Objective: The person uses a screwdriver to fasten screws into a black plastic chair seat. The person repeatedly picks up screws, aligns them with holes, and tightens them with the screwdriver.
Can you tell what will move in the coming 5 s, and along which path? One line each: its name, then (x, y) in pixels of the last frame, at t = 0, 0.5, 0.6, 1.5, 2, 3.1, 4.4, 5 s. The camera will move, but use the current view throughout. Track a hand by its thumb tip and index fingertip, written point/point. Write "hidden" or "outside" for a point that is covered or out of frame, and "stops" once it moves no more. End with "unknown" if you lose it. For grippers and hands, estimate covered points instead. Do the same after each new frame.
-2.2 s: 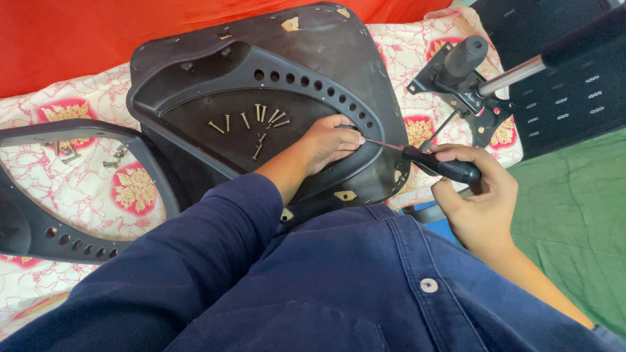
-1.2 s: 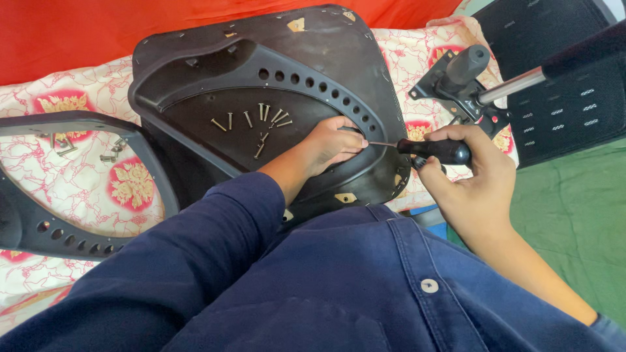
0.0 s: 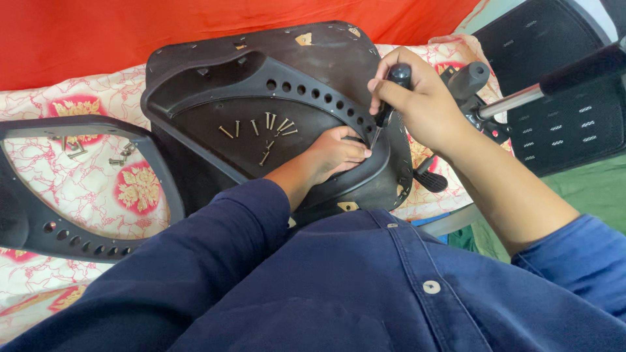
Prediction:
black-handled screwdriver: (385, 108) (389, 110) (389, 110) (365, 110) (379, 115) (370, 132) (349, 133) (357, 132)
left hand: (367, 153)/(366, 139) (366, 153)/(366, 139) (366, 153)/(366, 139) (364, 156)/(366, 139) (362, 153)/(366, 138) (360, 132)/(358, 142) (349, 134)/(349, 150) (371, 129)/(353, 152)
right hand: (373, 84)/(380, 82) (379, 81)/(386, 78) (377, 81)/(385, 78) (355, 65)/(347, 98) (375, 81)/(369, 94) (354, 93)/(354, 101) (333, 102)/(322, 122) (339, 96)/(346, 103)

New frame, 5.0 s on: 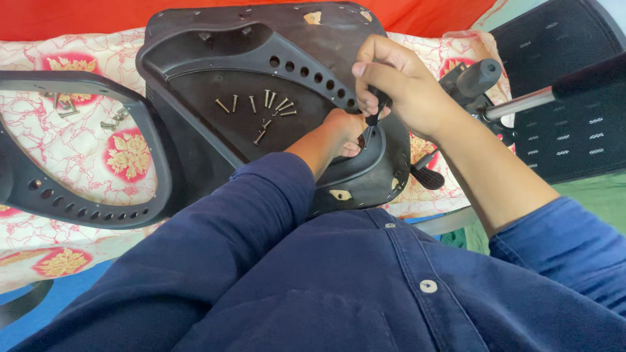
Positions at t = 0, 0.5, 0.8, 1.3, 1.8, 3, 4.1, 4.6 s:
black-handled screwdriver: (376, 110) (369, 115) (381, 101) (394, 109) (399, 111) (416, 116) hidden hidden
black plastic armrest with round holes: (264, 66) (261, 60) (265, 60) (274, 61) (280, 64) (286, 64) (285, 64) (279, 61)
left hand: (383, 112)/(362, 135) (374, 110)/(370, 125) (368, 116)/(367, 128) (386, 106)/(371, 130) (381, 110)/(375, 128) (385, 117)/(374, 129) (381, 109)/(371, 136) (367, 117)/(367, 134)
right hand: (361, 69)/(367, 78) (345, 91)/(358, 94) (370, 58)/(356, 89) (393, 84)/(384, 90) (376, 79)/(380, 106) (409, 87)/(427, 93) (422, 113)/(418, 98) (407, 121)/(415, 100)

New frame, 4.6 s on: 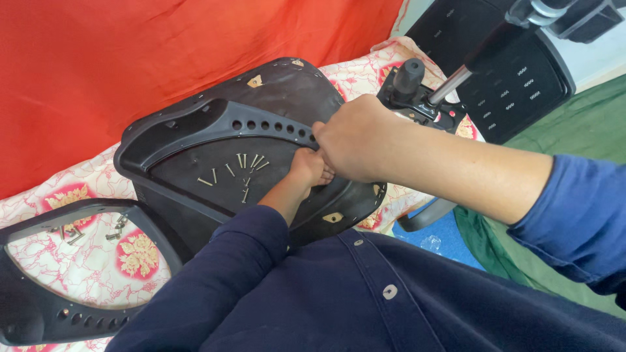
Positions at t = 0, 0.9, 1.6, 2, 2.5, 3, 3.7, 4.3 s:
right hand: (334, 157)/(337, 136) (332, 153)/(340, 131) (326, 165)/(330, 141) (335, 157)/(350, 137) (335, 168)/(338, 142) (331, 165)/(337, 137) (316, 165)/(330, 146) (340, 163)/(335, 144)

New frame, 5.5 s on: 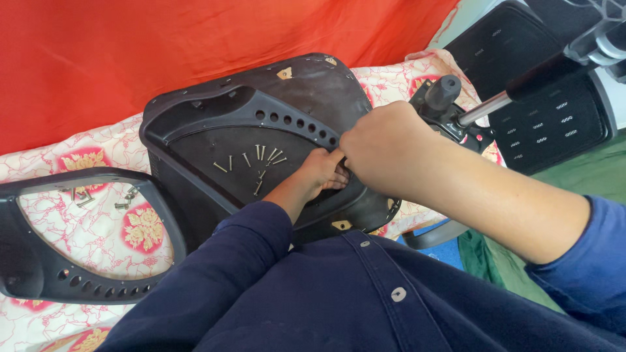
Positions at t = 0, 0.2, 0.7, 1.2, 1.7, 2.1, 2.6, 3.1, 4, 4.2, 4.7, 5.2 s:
black-handled screwdriver: hidden hidden hidden (354, 148) (353, 149) (352, 149) (348, 163) hidden hidden hidden hidden hidden
left hand: (347, 146)/(346, 169) (347, 143)/(346, 172) (345, 146)/(346, 168) (348, 138)/(343, 171) (346, 138)/(346, 170) (348, 138)/(344, 168) (353, 154)/(346, 165) (348, 163)/(340, 162) (350, 160)/(342, 170) (352, 156)/(342, 171) (352, 158)/(349, 172) (349, 154)/(346, 168)
right hand: (367, 161)/(371, 157) (359, 161)/(374, 149) (345, 172)/(354, 152) (360, 163)/(365, 127) (351, 165)/(380, 153) (358, 164)/(379, 147) (359, 178)/(367, 158) (347, 159)/(360, 130) (356, 169)/(376, 152) (359, 162)/(370, 143) (359, 170)/(379, 155) (366, 168)/(359, 138)

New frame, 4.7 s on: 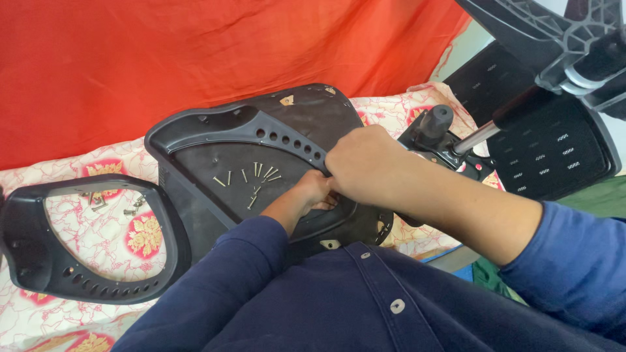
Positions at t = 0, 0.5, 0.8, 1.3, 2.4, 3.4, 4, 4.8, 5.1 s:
black-handled screwdriver: hidden hidden (340, 165) (376, 171) (292, 182) (290, 172) (290, 167) (302, 164) (298, 161)
black plastic armrest with round holes: (251, 138) (250, 139) (245, 140) (245, 140) (228, 152) (206, 155) (199, 152) stops
small metal screw: hidden hidden hidden hidden hidden hidden (221, 169) (237, 162) (232, 154)
left hand: (340, 178)/(337, 191) (336, 174)/(333, 187) (328, 186)/(323, 197) (296, 211)/(286, 206) (235, 197)/(227, 208) (230, 200)/(222, 209) (232, 174)/(225, 167) (241, 162)/(238, 155) (228, 149)/(233, 148)
right hand: (337, 189)/(356, 175) (343, 187)/(338, 158) (333, 177)/(349, 160) (376, 157)/(394, 157) (302, 178)/(310, 173) (306, 164)/(310, 162) (319, 155)/(314, 163) (331, 153)/(325, 158) (330, 151)/(322, 158)

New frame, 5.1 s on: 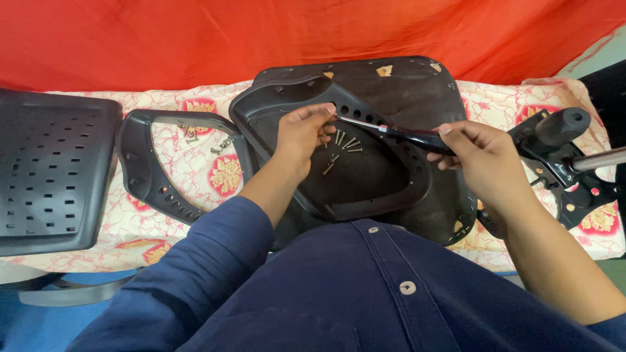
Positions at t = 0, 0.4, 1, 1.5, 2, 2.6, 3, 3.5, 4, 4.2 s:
black-handled screwdriver: (403, 134) (402, 134) (408, 145) (404, 145) (385, 149) (409, 129) (402, 128) (403, 121) (398, 122) (397, 124)
small metal screw: (333, 115) (335, 104) (355, 96) (350, 94) (338, 98) (353, 84) (334, 75) (343, 57) stops
left hand: (330, 110)/(334, 110) (328, 100)/(334, 99) (347, 93)/(353, 94) (343, 92)/(351, 93) (330, 96)/(339, 97) (337, 128)/(348, 130) (325, 65)/(351, 74) (333, 45)/(349, 56) stops
right hand: (445, 129)/(431, 135) (447, 134)/(428, 146) (452, 147)/(430, 177) (420, 168)/(429, 164) (421, 161)/(390, 184) (451, 140)/(435, 165) (454, 142)/(432, 167) (452, 139)/(420, 162) (445, 139)/(419, 168) (444, 144)/(412, 167)

